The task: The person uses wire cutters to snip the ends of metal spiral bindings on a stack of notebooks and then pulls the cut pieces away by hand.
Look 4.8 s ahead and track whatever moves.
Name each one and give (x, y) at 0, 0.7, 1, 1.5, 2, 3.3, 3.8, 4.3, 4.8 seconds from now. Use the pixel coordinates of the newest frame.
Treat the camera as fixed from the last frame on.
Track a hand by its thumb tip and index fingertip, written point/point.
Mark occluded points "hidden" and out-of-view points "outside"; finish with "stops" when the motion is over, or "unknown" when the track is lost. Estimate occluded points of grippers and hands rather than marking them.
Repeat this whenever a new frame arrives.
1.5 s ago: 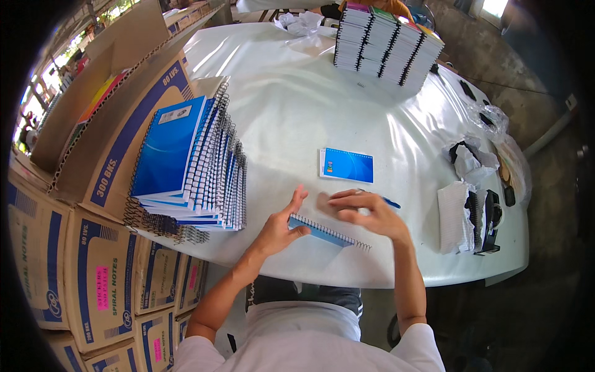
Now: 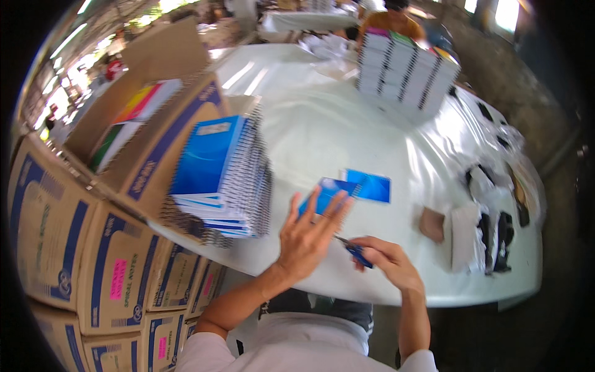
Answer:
blue spiral notebook: (330, 196) (210, 150) stops
blue spiral notebook: (367, 186) (365, 187) (369, 191) (336, 243) (357, 247) (352, 246) (351, 246) (342, 249) (339, 252)
brown rubber pad: (431, 224) (431, 224) (431, 224) (431, 224) (431, 224) (431, 224) (431, 224) (436, 223) (377, 254)
blue-handled wire cutters: (355, 251) (393, 230) stops
metal spiral coil: (346, 202) (236, 148) stops
metal spiral coil: hidden hidden hidden hidden hidden (391, 251) (395, 254) (387, 266) (381, 264)
left hand: (325, 224)/(344, 199) (234, 211)/(223, 134) (284, 317)/(300, 289) (326, 251)/(330, 215) (357, 255)/(364, 217) (357, 253)/(365, 229) (356, 252)/(366, 227) (359, 268)/(374, 247) (344, 260)/(357, 224)
right hand: (365, 249)/(350, 245) (376, 184)/(373, 168) (371, 200)/(373, 177) (349, 252)/(351, 240) (344, 256)/(351, 244) (384, 253)/(380, 243) (386, 253)/(382, 245) (419, 225)/(429, 222) (390, 255)/(378, 247)

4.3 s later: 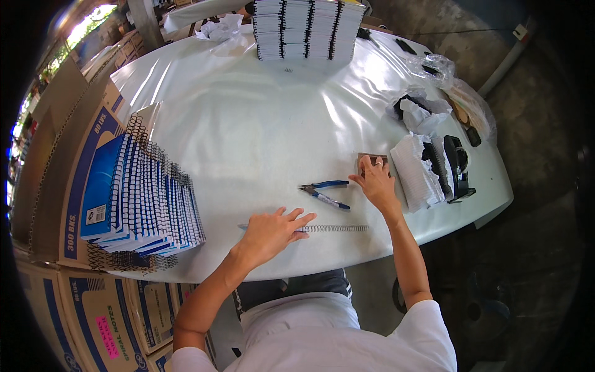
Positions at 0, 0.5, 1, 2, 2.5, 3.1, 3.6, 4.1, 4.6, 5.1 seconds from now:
blue spiral notebook: (274, 229) (273, 233) (280, 222) (284, 209) (286, 208) (279, 207) (270, 190) (255, 181) (212, 163) (89, 153)
brown rubber pad: (373, 166) (313, 221) (298, 209) (287, 197) (276, 190) (342, 154) (342, 167) stops
blue-handled wire cutters: (324, 192) (324, 192) (324, 192) (324, 192) (324, 192) (324, 192) (297, 207) (280, 231) hidden hidden
metal spiral coil: (333, 228) (325, 228) (319, 221) (304, 209) (291, 201) (281, 192) (273, 184) (265, 179) (238, 168) (80, 142)
left hand: (305, 239)/(313, 213) (286, 237)/(285, 196) (286, 228)/(280, 184) (278, 212)/(247, 170) (276, 208)/(244, 169) (263, 205)/(264, 183) (267, 208)/(253, 179) (257, 203)/(247, 173) (219, 229)/(215, 175) (78, 205)/(55, 154)
right hand: (356, 173)/(366, 166) (330, 216)/(315, 212) (318, 212)/(305, 208) (312, 195)/(299, 195) (301, 188)/(288, 188) (342, 161)/(346, 148) (306, 222)/(304, 197) (289, 229)/(280, 228) (257, 176)/(255, 132) (111, 176)/(111, 169)

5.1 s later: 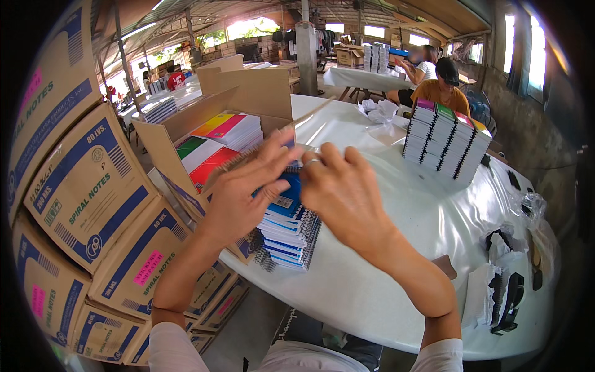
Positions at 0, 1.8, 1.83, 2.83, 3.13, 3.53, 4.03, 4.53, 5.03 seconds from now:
blue spiral notebook: (294, 158) (361, 182) (342, 179) (288, 191) (288, 191) (285, 193) (280, 191) (280, 196) (304, 197)
stack of blue spiral notebooks: (286, 223) (286, 223) (286, 223) (286, 223) (285, 214) (286, 215) (283, 213) (287, 217) (309, 222)
metal spiral coil: (302, 149) (339, 158) (322, 156) (316, 192) (316, 192) (314, 196) (309, 195) (297, 210) (301, 215)
open cardboard box: (214, 153) (223, 150) (220, 150) (223, 153) (238, 145) stops
left hand: (282, 184)/(294, 143) (258, 142)/(269, 146) (257, 140)/(270, 145) (254, 162)/(273, 168) (255, 193)/(267, 196) (268, 201)/(276, 202) (275, 202)/(281, 203) (277, 202)/(283, 202) (281, 200)/(285, 199)
right hand: (318, 188)/(320, 184) (358, 150)/(348, 146) (342, 147)/(332, 145) (355, 186)/(339, 158) (331, 203)/(336, 175) (346, 208)/(348, 189) (347, 213)/(344, 203) (329, 240)/(335, 238) (354, 271)/(368, 261)

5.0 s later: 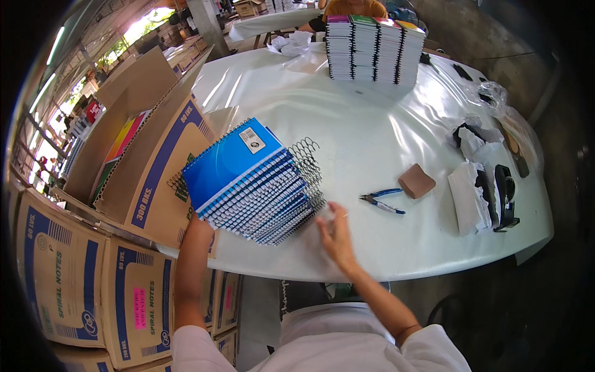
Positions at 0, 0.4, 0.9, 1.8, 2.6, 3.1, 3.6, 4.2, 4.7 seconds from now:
blue spiral notebook: (232, 165) (272, 170) stops
blue-handled wire cutters: (381, 199) (388, 201) (376, 217) (320, 209) (323, 210) (325, 212) (319, 222) (314, 213) (316, 202)
left hand: (221, 176)/(227, 171) (209, 253)/(200, 229) (295, 177)/(306, 118) (302, 158)/(356, 134) (299, 157)/(354, 139) (298, 157)/(352, 140) (301, 165)/(350, 151) (297, 165)/(339, 151) (296, 163)/(327, 152)
right hand: (324, 217)/(336, 201) (384, 214)/(384, 205) (357, 221)/(354, 211) (318, 168)/(272, 212) (321, 177)/(276, 216) (322, 176)/(277, 216) (318, 185)/(276, 226) (313, 185)/(278, 227) (312, 176)/(280, 216)

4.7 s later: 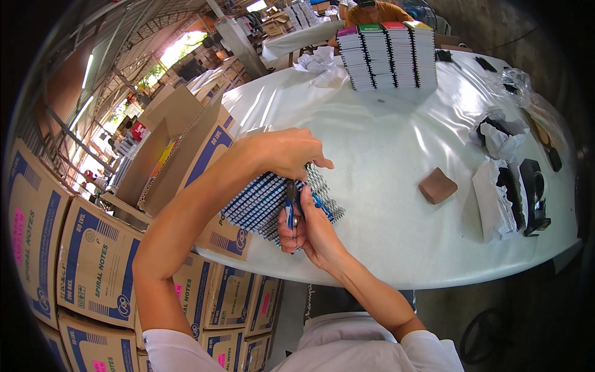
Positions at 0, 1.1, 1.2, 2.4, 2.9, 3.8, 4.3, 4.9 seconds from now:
blue-handled wire cutters: (294, 206) (301, 212) (300, 221) (308, 217) (312, 216) (315, 225) stops
left hand: (299, 176)/(329, 164) (307, 187)/(322, 178) (306, 188)/(322, 179) (308, 195)/(330, 179) (311, 193)/(329, 181) (311, 194)/(330, 186) stops
right hand: (311, 187)/(283, 222) (322, 197)/(293, 230) (320, 198)/(289, 231) (326, 200)/(296, 232) (328, 202)/(300, 231) (332, 209)/(300, 237) stops

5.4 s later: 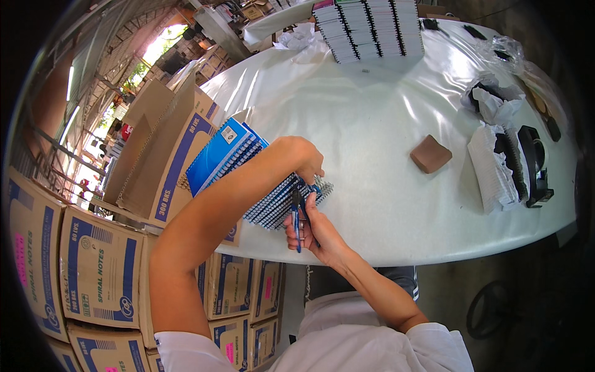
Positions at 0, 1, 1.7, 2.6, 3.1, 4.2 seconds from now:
blue-handled wire cutters: (298, 212) (302, 210) (303, 211) (305, 215) (306, 214) (308, 219)

